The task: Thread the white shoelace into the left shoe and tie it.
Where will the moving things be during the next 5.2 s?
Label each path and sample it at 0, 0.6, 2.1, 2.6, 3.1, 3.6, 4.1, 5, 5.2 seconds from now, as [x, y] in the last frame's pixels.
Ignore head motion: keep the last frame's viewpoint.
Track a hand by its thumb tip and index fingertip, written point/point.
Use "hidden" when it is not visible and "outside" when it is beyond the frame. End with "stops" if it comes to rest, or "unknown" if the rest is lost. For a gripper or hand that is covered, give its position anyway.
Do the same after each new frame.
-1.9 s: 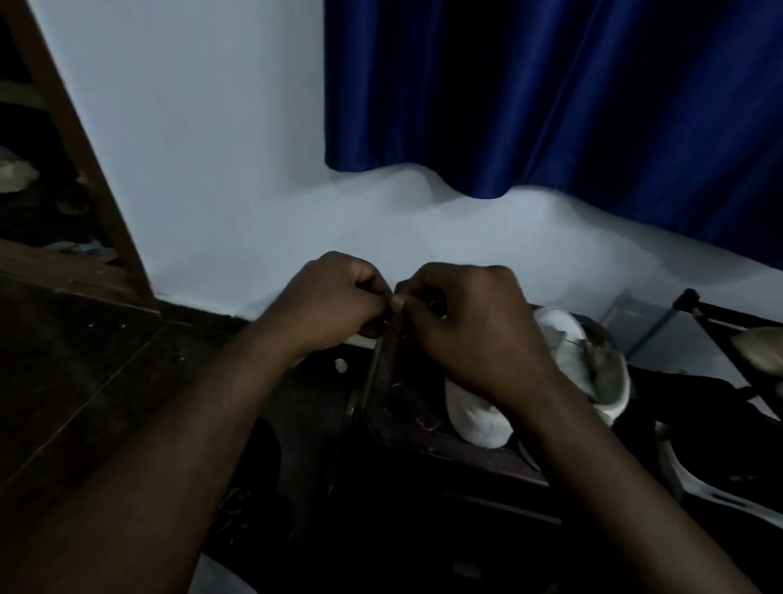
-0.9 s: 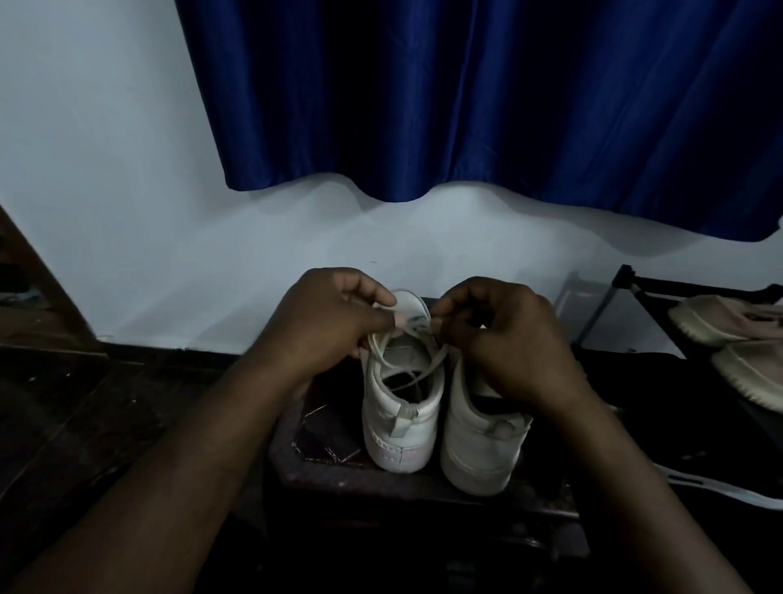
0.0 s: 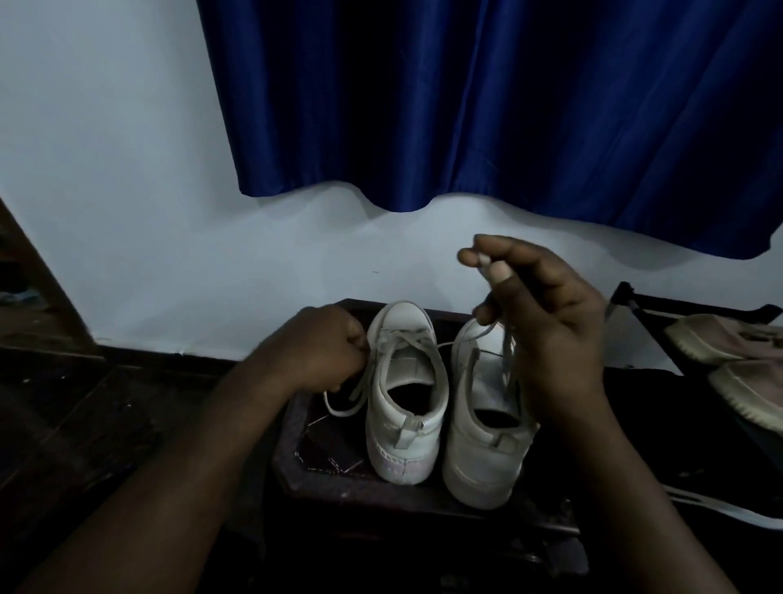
white shoelace: [471, 306] [443, 297] [415, 335] [417, 341] [394, 329] [421, 322] [407, 326] [399, 320] [399, 332]
left hand: [353, 352]/[370, 359] [373, 320]/[385, 308] [401, 317]/[402, 324] [422, 350]/[413, 352] [393, 283]/[386, 290] [399, 332]/[413, 321] [410, 299]/[411, 302] [412, 329]/[410, 298] [412, 341]/[416, 324]
right hand: [496, 270]/[485, 247] [462, 281]/[474, 220] [424, 365]/[436, 344] [428, 355]/[436, 338] [434, 352]/[433, 328] [430, 348]/[434, 327] [431, 348]/[438, 331] stops

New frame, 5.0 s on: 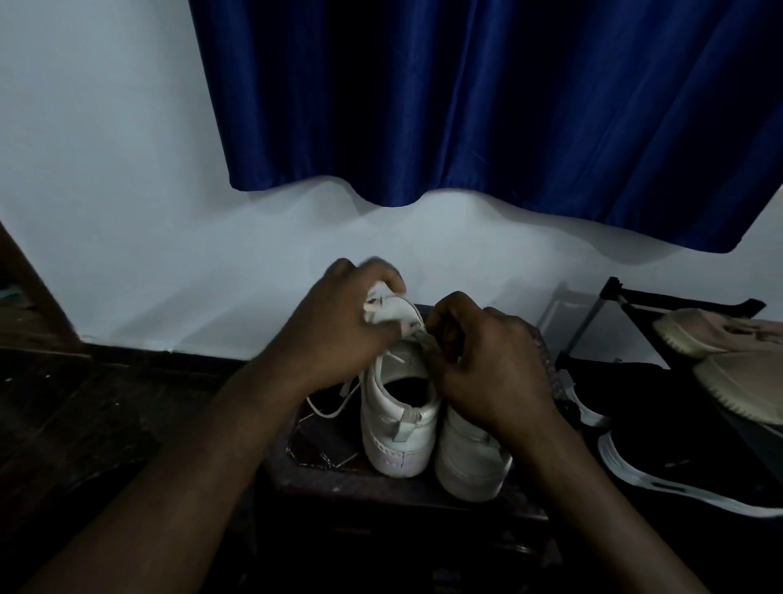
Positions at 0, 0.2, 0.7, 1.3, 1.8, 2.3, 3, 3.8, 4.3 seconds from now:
white shoelace: [389, 315] [389, 326] [349, 324] [358, 370] [409, 329] [398, 331] [400, 330] [405, 335] [491, 303]
left hand: [402, 324]/[400, 293] [402, 335]/[406, 319] [336, 283]/[349, 242] [384, 324]/[392, 306] [398, 343]/[401, 316] [376, 338]/[388, 319] [377, 340]/[387, 328] [375, 341]/[385, 328] [387, 337]/[397, 326]
right hand: [423, 345]/[432, 325] [423, 345]/[430, 326] [422, 350]/[410, 323] [421, 340]/[413, 324] [448, 318]/[440, 319] [411, 334]/[413, 332] [414, 344]/[415, 332] [414, 352]/[405, 334] [544, 260]/[531, 268]

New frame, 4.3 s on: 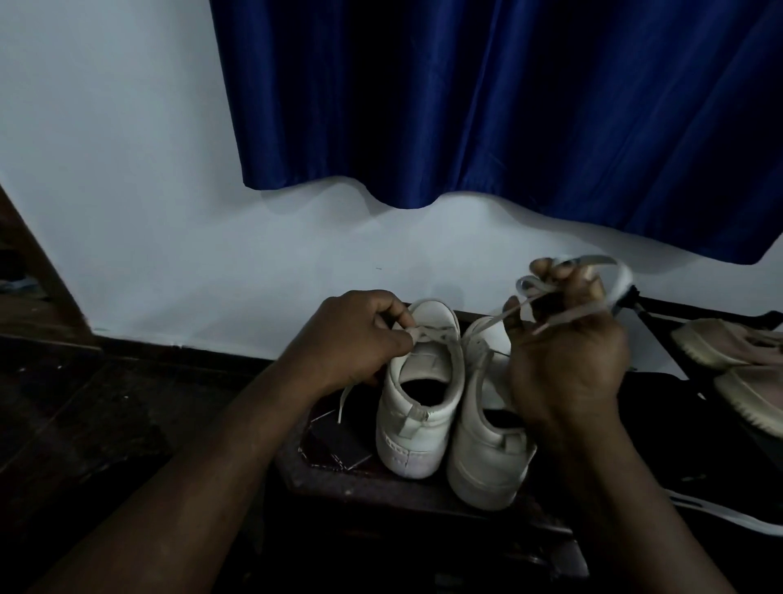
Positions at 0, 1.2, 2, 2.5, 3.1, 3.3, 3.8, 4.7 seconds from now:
white sneaker: [420, 392] [387, 402] stops
white shoelace: [514, 309] [432, 359] [395, 326] [368, 331] [358, 315] [365, 334] [376, 304] [390, 321]
left hand: [405, 339]/[415, 329] [374, 341]/[395, 334] [405, 331]/[412, 323] [379, 292]/[380, 293] [334, 242]/[340, 253] [376, 270]/[376, 273] [340, 269]/[349, 268] [398, 326]/[396, 322]
right hand: [569, 266]/[557, 274] [453, 323]/[444, 297] [428, 354]/[438, 343] [427, 356]/[436, 344] [423, 357]/[435, 343] [425, 356]/[436, 343] [426, 354]/[437, 344] [419, 352]/[434, 341]

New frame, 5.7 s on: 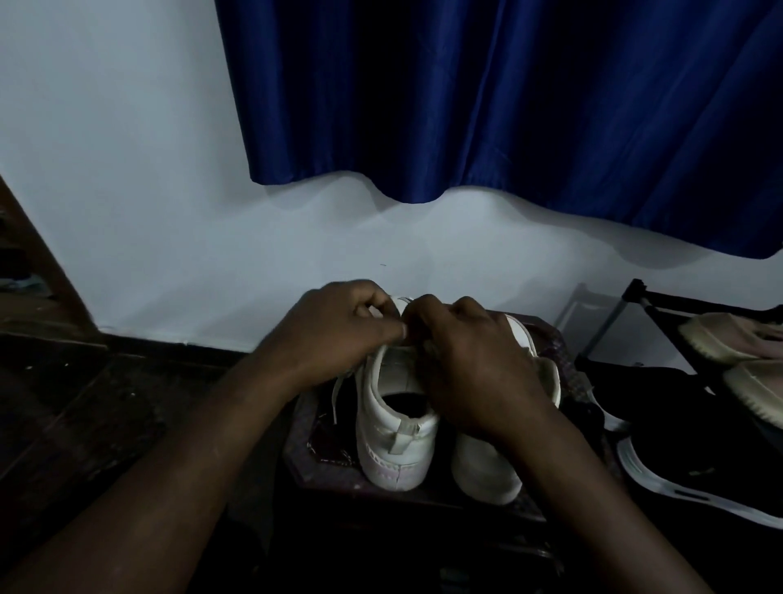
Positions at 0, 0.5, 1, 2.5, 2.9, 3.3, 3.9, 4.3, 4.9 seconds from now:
white shoelace: [343, 386] [427, 332] [398, 342] [410, 299] [466, 344] [489, 304] [438, 314] [418, 331] [393, 317]
left hand: [402, 329]/[400, 321] [369, 336]/[384, 327] [370, 337]/[385, 329] [376, 337]/[387, 331] [371, 337]/[383, 336] [422, 347]/[432, 335] [394, 339]/[408, 334] [397, 341]/[407, 329] [401, 321]/[404, 316]
right hand: [422, 359]/[407, 320] [454, 295]/[449, 315] [398, 342]/[406, 331] [454, 269]/[436, 280] [552, 231]/[540, 239] [486, 257]/[479, 223] [473, 322]/[463, 278] [425, 342]/[423, 319] [427, 338]/[409, 316]

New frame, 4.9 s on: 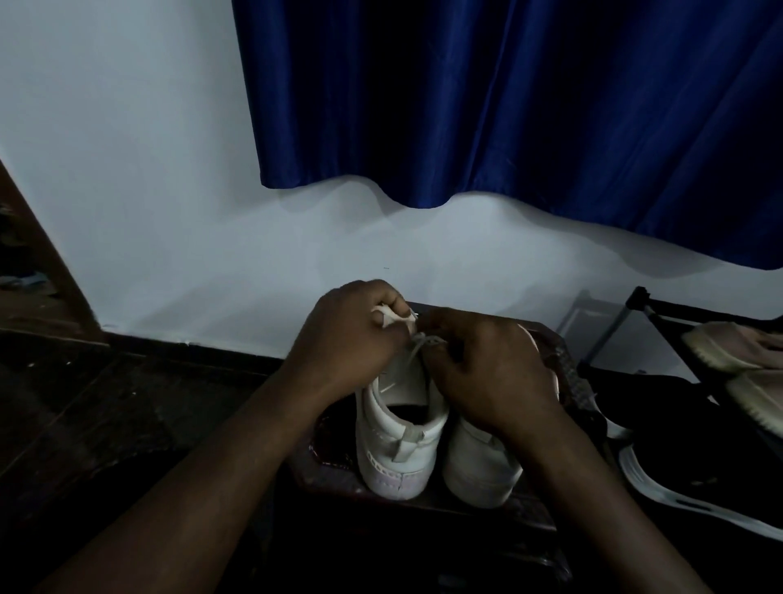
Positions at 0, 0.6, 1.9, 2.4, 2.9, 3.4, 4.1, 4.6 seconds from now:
white shoelace: [398, 321] [419, 314] [413, 346] [364, 333] [401, 325] [324, 322] [328, 390] [397, 341]
left hand: [405, 325]/[408, 320] [398, 298]/[398, 309] [409, 349]/[396, 356] [362, 252]/[368, 264] [383, 308]/[394, 312] [241, 241]/[238, 228] [411, 340]/[396, 313] [392, 345]/[375, 346]
right hand: [431, 342]/[414, 320] [467, 320]/[471, 293] [427, 346]/[443, 340] [432, 346]/[445, 342] [433, 348]/[445, 341] [435, 348]/[445, 333] [410, 353]/[398, 317] [413, 359]/[396, 350]

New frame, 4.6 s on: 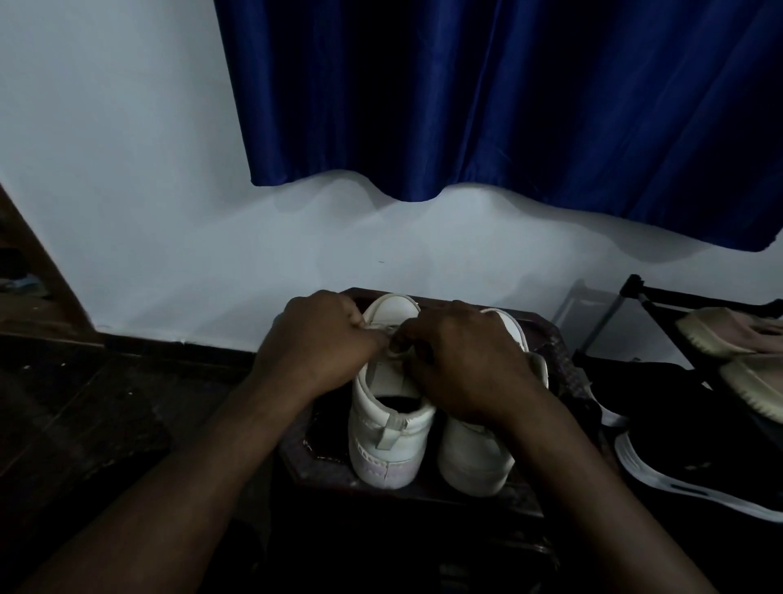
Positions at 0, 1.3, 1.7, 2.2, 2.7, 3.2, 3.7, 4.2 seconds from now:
white shoelace: [389, 333] [453, 308] [400, 333] [437, 311] [393, 330] [429, 336] [402, 331] [429, 307]
right hand: [405, 351]/[388, 343] [489, 267]/[477, 281] [405, 322]/[422, 348] [458, 266]/[439, 293] [410, 325]/[437, 356] [486, 260]/[481, 288] [412, 321]/[427, 345] [447, 272]/[438, 291]

